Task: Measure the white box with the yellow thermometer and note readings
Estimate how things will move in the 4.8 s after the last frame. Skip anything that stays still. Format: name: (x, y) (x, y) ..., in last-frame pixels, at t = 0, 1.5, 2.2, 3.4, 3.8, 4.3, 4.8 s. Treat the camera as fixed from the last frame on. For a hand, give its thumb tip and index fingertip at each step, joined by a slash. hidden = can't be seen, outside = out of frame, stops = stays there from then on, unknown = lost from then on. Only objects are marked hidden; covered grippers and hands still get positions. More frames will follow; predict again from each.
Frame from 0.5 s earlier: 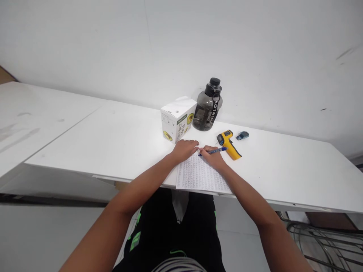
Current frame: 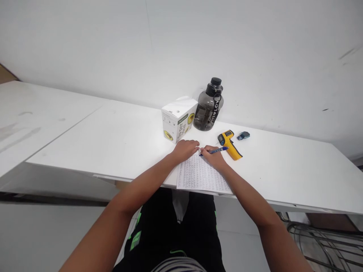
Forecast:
white box with avocado print: (179, 119) (179, 119) (178, 117) (174, 118) (183, 123) (188, 126) (190, 127)
yellow infrared thermometer: (229, 144) (229, 144) (229, 144) (229, 136) (224, 137) (212, 139) (209, 139)
blue pen: (214, 151) (212, 153) (204, 141) (208, 142) stops
left hand: (198, 148)/(198, 147) (195, 138)/(195, 141) (184, 128)/(167, 114) (179, 124)/(160, 116) (177, 125)/(169, 117) (181, 128)/(174, 120) (183, 130)/(176, 119)
right hand: (201, 148)/(204, 156) (206, 146)/(206, 141) (210, 146)/(209, 145) (222, 138)/(227, 138) (227, 146)/(218, 146) (218, 149)/(210, 149) (216, 150)/(207, 147)

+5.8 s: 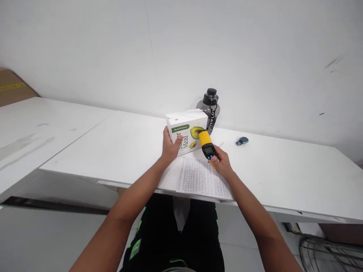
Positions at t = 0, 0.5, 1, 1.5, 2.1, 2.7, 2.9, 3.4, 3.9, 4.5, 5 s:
white box with avocado print: (187, 132) (176, 125) stops
yellow infrared thermometer: (207, 144) (224, 139) (224, 139) (224, 139) (221, 141) (222, 142) (225, 147) stops
blue pen: (204, 147) (204, 147) (204, 147) (204, 147) (204, 147) (204, 147) (202, 146) (225, 147) (215, 158) stops
left hand: (181, 136)/(172, 125) (179, 133)/(161, 123) stops
right hand: (212, 156)/(206, 147) (223, 143)/(220, 142) (222, 144)/(219, 142) (222, 144)/(219, 141) (218, 145)/(225, 140) (218, 145)/(222, 140) (210, 150)/(212, 144) (213, 144)/(209, 147) (202, 152)/(205, 161) stops

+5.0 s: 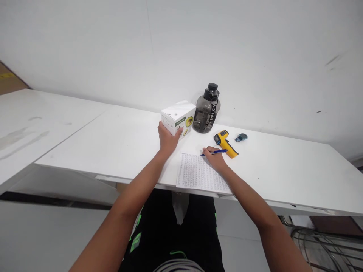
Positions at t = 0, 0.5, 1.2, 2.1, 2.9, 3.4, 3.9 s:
yellow infrared thermometer: (225, 143) (225, 143) (225, 143) (225, 143) (225, 143) (223, 139) (218, 138)
blue pen: (214, 152) (215, 152) (215, 152) (219, 151) (195, 147) (195, 143) (195, 143)
left hand: (182, 130)/(164, 118) (182, 130)/(163, 118) (182, 129)/(163, 118) (182, 129)/(163, 118) (182, 129)/(163, 118) (182, 129)/(163, 118) (172, 122)/(158, 116)
right hand: (203, 149)/(205, 156) (203, 149)/(206, 157) (204, 149)/(205, 156) (207, 144)/(205, 149) (206, 147)/(203, 142) (219, 144)/(227, 140) (214, 142)/(218, 142)

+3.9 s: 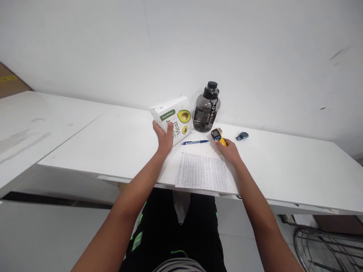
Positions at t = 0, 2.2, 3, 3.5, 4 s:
white box with avocado print: (172, 121) (189, 128) (166, 120) (169, 122) (170, 123)
yellow infrared thermometer: (218, 137) (204, 139) hidden hidden (222, 136)
left hand: (171, 122)/(158, 115) (182, 130)/(176, 117) (164, 121)/(148, 116) (169, 123)/(153, 117) (170, 122)/(153, 117)
right hand: (215, 141)/(218, 141) (205, 153)/(204, 143) unknown

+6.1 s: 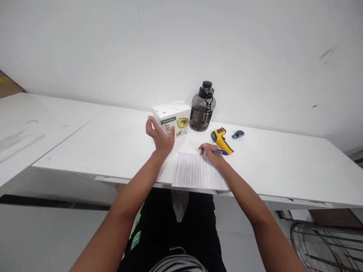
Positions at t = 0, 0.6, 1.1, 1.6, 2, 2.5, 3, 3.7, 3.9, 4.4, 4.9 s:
blue pen: (214, 151) (211, 149) (209, 150) (210, 150) (210, 149) (210, 149) (216, 143) (205, 146) (202, 143) (198, 139) (198, 143)
left hand: (176, 129)/(157, 115) (194, 146)/(196, 147) (193, 146)/(196, 147) (193, 147)/(196, 146) (193, 147)/(196, 147) (193, 147)/(196, 147) (193, 147)/(196, 146) (195, 148)/(196, 150) (194, 148)/(194, 150) (190, 139)/(190, 142) (190, 141)/(189, 138)
right hand: (203, 144)/(199, 150) (199, 148)/(201, 155) (199, 148)/(200, 155) (200, 148)/(200, 155) (200, 147)/(201, 154) (201, 147)/(202, 155) (212, 135)/(207, 145) (211, 143)/(210, 136) (211, 142)/(210, 136) (208, 144)/(207, 141) (213, 139)/(212, 137)

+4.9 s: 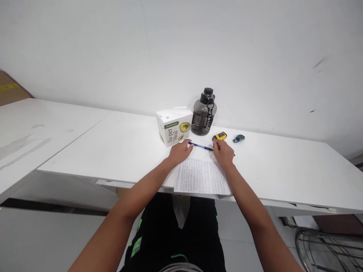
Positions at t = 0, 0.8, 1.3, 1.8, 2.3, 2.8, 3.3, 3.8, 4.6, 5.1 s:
white box with avocado print: (174, 125) (174, 125) (174, 125) (174, 125) (174, 125) (174, 127) (176, 128) (181, 130) (183, 131) (184, 131)
yellow infrared thermometer: (220, 138) (220, 140) (219, 140) (219, 140) (221, 140) (208, 137) (199, 142) (199, 143) stops
left hand: (192, 145)/(190, 142) (191, 146)/(187, 146) (191, 147)/(188, 145) (187, 139)/(187, 137) (178, 132)/(160, 121) (175, 129)/(159, 121) (172, 129)/(165, 124) (177, 131)/(169, 125) (179, 132)/(170, 125) (180, 133)/(171, 125)
right hand: (215, 143)/(214, 141) (217, 145)/(225, 142) (216, 145)/(223, 140) (218, 146)/(222, 139) (219, 144)/(225, 137) (209, 146)/(211, 135) (202, 152)/(202, 140) (202, 154)/(201, 141) stops

